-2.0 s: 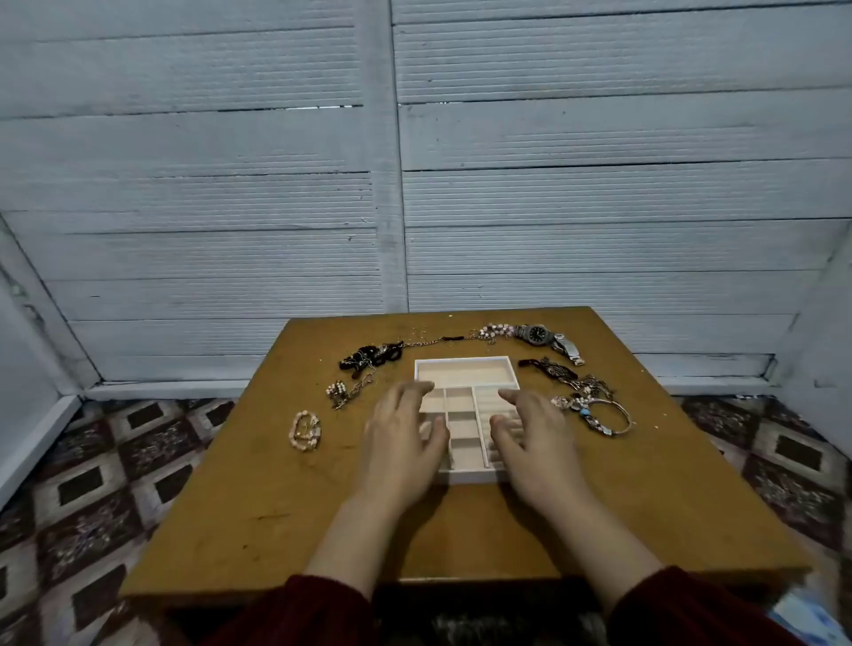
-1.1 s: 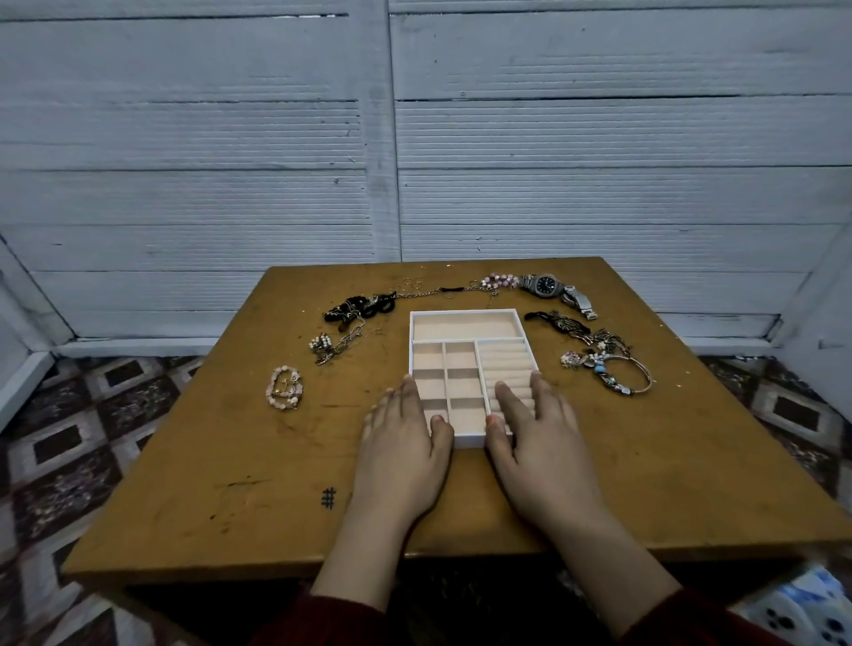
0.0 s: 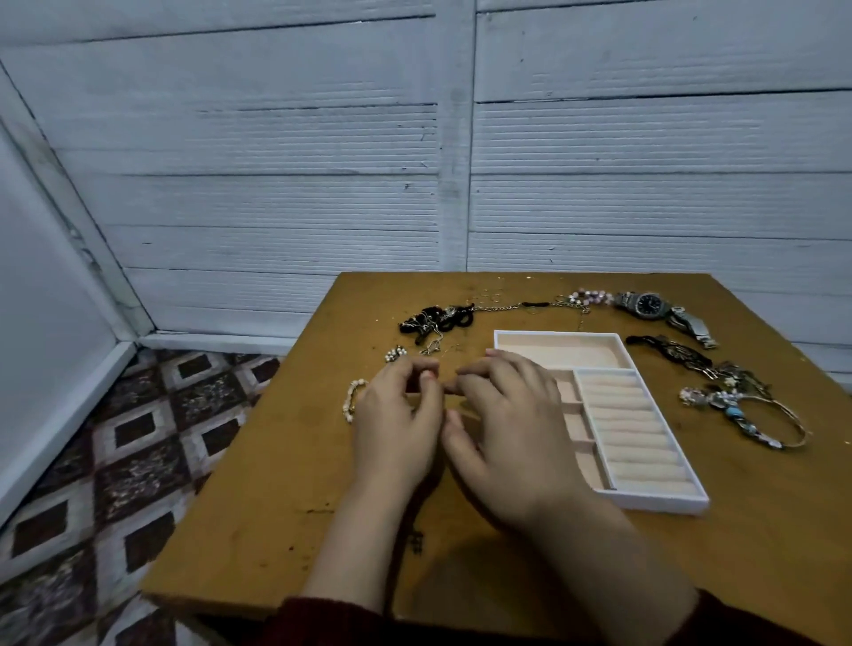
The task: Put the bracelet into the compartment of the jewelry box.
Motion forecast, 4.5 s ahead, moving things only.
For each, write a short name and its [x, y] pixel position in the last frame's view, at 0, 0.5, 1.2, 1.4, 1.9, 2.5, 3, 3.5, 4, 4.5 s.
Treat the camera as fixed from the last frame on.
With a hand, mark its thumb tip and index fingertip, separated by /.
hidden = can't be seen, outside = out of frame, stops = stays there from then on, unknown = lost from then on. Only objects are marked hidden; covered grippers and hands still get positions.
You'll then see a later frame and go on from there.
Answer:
pale pink beaded bracelet: [353, 400] [353, 400] [379, 387] [387, 354] [434, 341] [440, 342] [442, 343] [449, 328] [543, 316] [614, 338]
small pearl and rhinestone strand: [395, 354] [395, 354] [395, 354] [395, 354] [395, 354] [402, 356] [398, 356] [391, 335] [443, 321] [522, 335]
left hand: [429, 373]/[441, 365] [317, 342]/[330, 333] [328, 343]/[341, 336] [340, 344]/[351, 337] [383, 345]/[390, 339] [387, 347]/[391, 348] [382, 336]/[386, 338] [381, 314]/[385, 312] [429, 293]/[437, 291] [509, 307]/[513, 300]
right hand: [448, 408]/[447, 395] [370, 375]/[387, 366] [384, 360]/[388, 360] [396, 342]/[392, 338] [451, 320]/[445, 306] [454, 319]/[450, 308] [454, 318]/[449, 309] [465, 305]/[464, 298] [563, 293]/[573, 280] [630, 321]/[640, 307]

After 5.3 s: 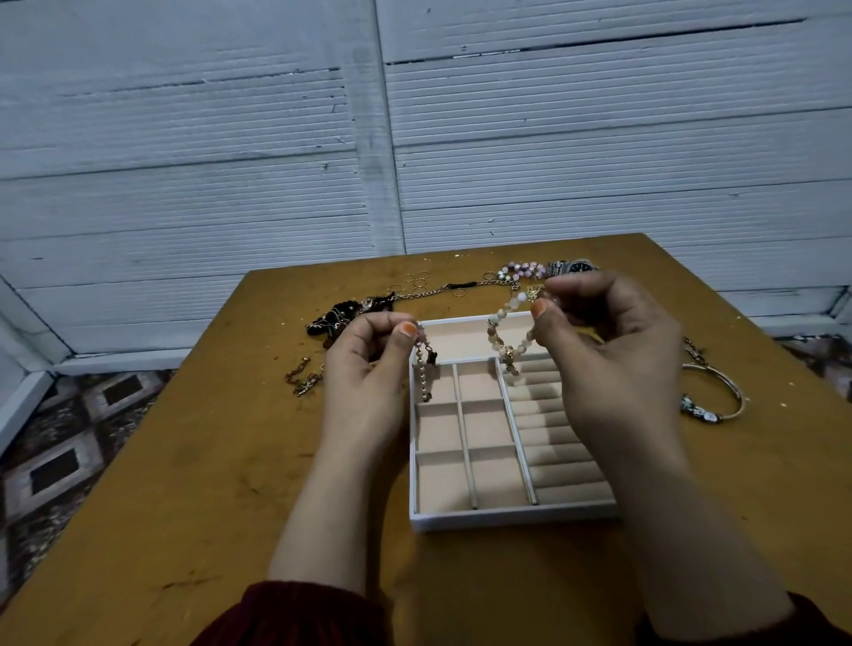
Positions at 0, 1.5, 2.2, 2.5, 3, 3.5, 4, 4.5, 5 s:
pale pink beaded bracelet: [515, 326] [517, 337] [478, 360] [481, 374] [476, 376] [468, 378] [468, 384] [469, 384] [479, 383]
small pearl and rhinestone strand: [423, 362] [434, 392] stops
left hand: [406, 323]/[416, 320] [391, 368]/[396, 344] [392, 405]/[377, 362] stops
right hand: [536, 304]/[545, 286] [536, 309]/[542, 291] [504, 336]/[498, 316] [502, 347]/[477, 335] [490, 360]/[482, 344] [486, 364]/[472, 363] [461, 375]/[452, 358] [464, 371]/[479, 367] [503, 356]/[488, 336]

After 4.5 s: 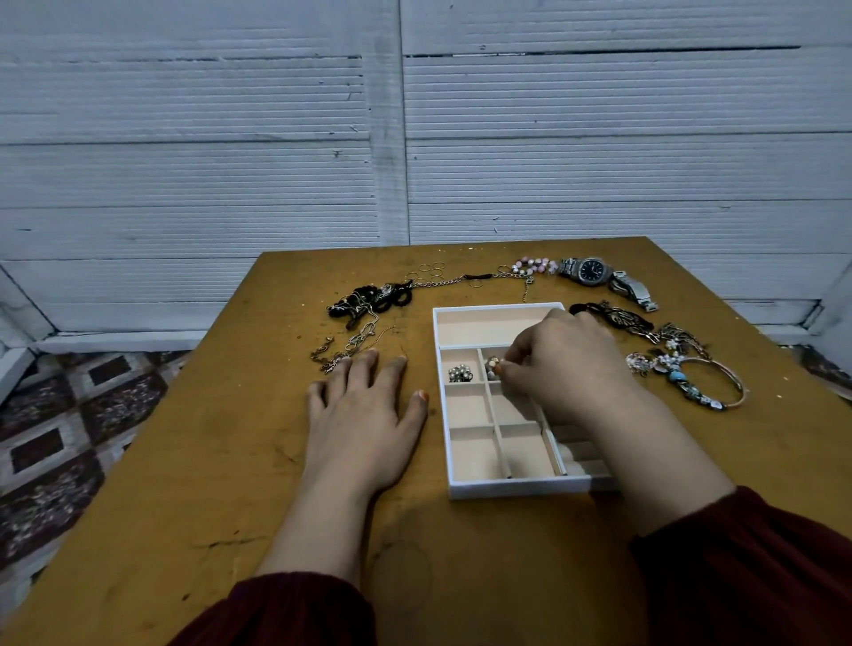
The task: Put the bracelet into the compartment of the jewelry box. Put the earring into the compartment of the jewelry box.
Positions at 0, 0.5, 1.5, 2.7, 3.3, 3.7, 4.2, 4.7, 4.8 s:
bronze link chain bracelet: [322, 352] [322, 352] hidden [324, 353] [362, 341] [377, 323] [386, 326] stops
silver dangling earring with blue stone: [338, 357] [338, 357] [338, 357] [338, 357] [338, 357] [338, 357] [338, 357] [344, 346] [342, 339]
left hand: [419, 383]/[402, 345] [419, 384]/[402, 345] [306, 328]/[315, 321] [286, 339]/[276, 318] [288, 339]/[279, 321] [323, 338]/[333, 325] [344, 348]/[362, 345] [337, 341]/[349, 336] [333, 340]/[343, 334]
right hand: [491, 355]/[503, 352] [530, 341]/[516, 323] [367, 345]/[351, 332] [329, 354]/[333, 349] [360, 307]/[357, 311] [374, 286]/[372, 289] [380, 285]/[377, 288] stops

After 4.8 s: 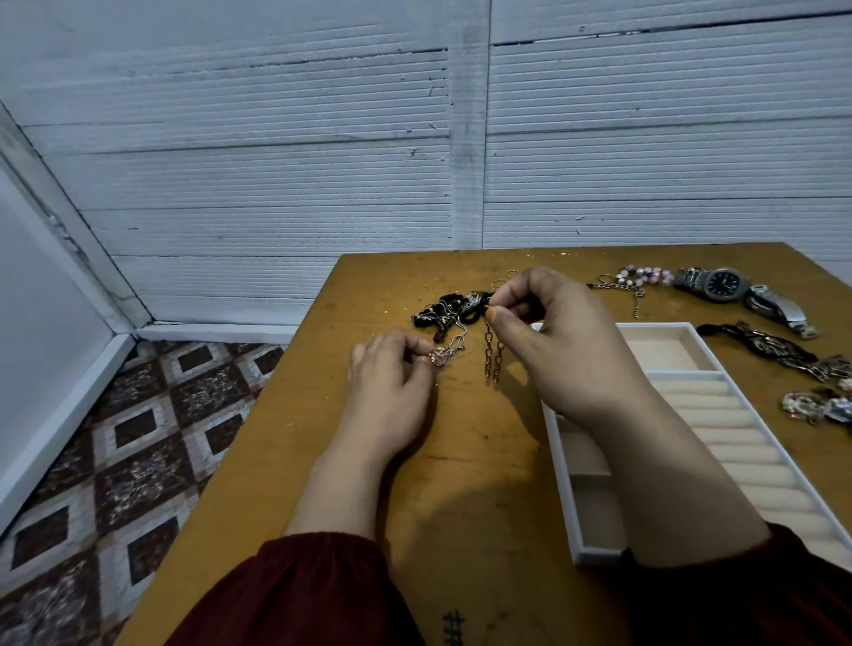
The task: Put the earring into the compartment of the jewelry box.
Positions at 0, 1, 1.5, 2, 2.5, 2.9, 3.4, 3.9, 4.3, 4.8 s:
bronze link chain bracelet: [493, 350] [670, 372] [750, 396] [735, 399] [728, 404] [726, 404] [721, 406] [717, 406] [699, 421] [679, 435]
silver dangling earring with blue stone: [439, 357] [569, 346] [659, 379] [636, 394] [611, 423] [600, 443] [593, 450] [584, 453] stops
left hand: [425, 355]/[437, 350] [546, 328]/[556, 317] [620, 356]/[640, 347] [606, 382]/[621, 372] [594, 406]/[599, 407] [586, 422]/[584, 424] [583, 422]/[580, 422] [497, 430]/[476, 384] [519, 435]/[488, 381] [520, 437]/[488, 382]
right hand: [491, 303]/[489, 305] [676, 315]/[688, 321] [742, 328]/[760, 334] [727, 333]/[738, 336] [720, 341]/[726, 341] [715, 344]/[726, 345] [710, 347]/[721, 348] [712, 344]/[723, 347] [682, 356]/[691, 359] [667, 374]/[673, 380]

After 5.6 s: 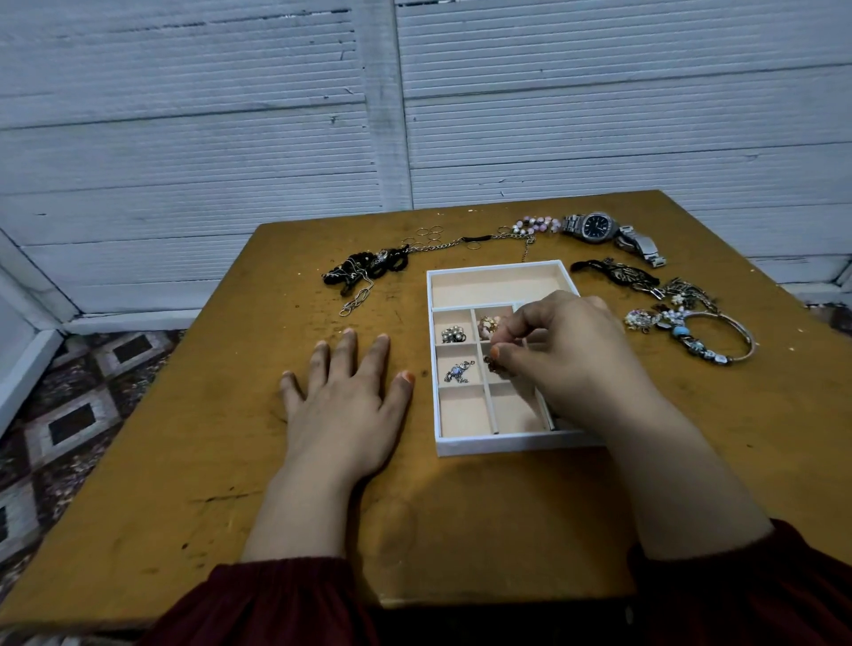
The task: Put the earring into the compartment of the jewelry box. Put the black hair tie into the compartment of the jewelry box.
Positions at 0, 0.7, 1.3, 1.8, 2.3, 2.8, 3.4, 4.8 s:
brown beaded bracelet: [363, 261] [363, 261] [363, 261] [363, 261] [363, 261] [370, 261] [375, 230] [402, 271]
left hand: [404, 364]/[381, 323] [405, 363]/[382, 324] [373, 341]/[365, 319] [297, 272]/[300, 260] [297, 274]/[302, 263] [298, 276]/[305, 264] [299, 276]/[307, 265] [341, 295]/[340, 289]
right hand: [490, 341]/[497, 352] [497, 328]/[486, 327] [385, 313]/[379, 310] [353, 267]/[347, 264] [329, 284]/[362, 268] [353, 254]/[357, 250] [353, 195]/[354, 204] [385, 232]/[385, 236]

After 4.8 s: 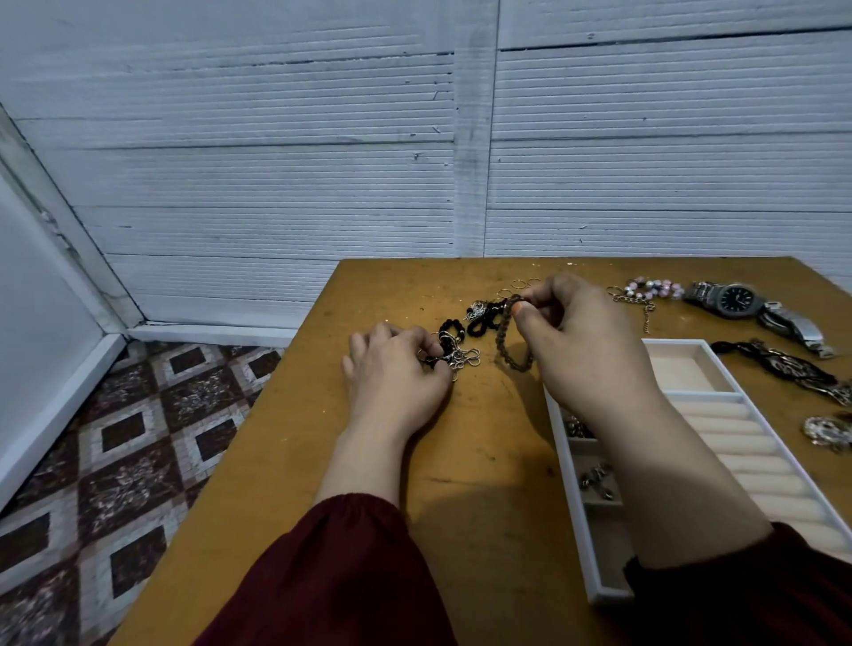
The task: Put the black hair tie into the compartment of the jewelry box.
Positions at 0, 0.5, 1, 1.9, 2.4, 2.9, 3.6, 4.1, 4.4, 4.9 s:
brown beaded bracelet: [513, 334] [513, 334] [514, 335] [511, 336] [523, 318] [636, 372] [806, 504] [836, 509] [821, 510] [819, 510]
black beaded band: [447, 338] [446, 344] [445, 343] [436, 323] [467, 332] [539, 373] [685, 517] [667, 543] [685, 564] [670, 532]
left hand: [441, 355]/[438, 346] [432, 334]/[422, 331] [440, 356]/[434, 352] [428, 282]/[436, 285] [456, 290]/[463, 292] [521, 325]/[531, 328] [636, 444]/[660, 453] [649, 474]/[661, 479] [671, 491]/[669, 492] [640, 515]/[635, 507]
right hand: [516, 297]/[517, 301] [515, 298]/[516, 304] [516, 299]/[516, 303] [512, 297]/[513, 303] [536, 282]/[539, 290] [671, 335]/[667, 341] outside outside outside outside

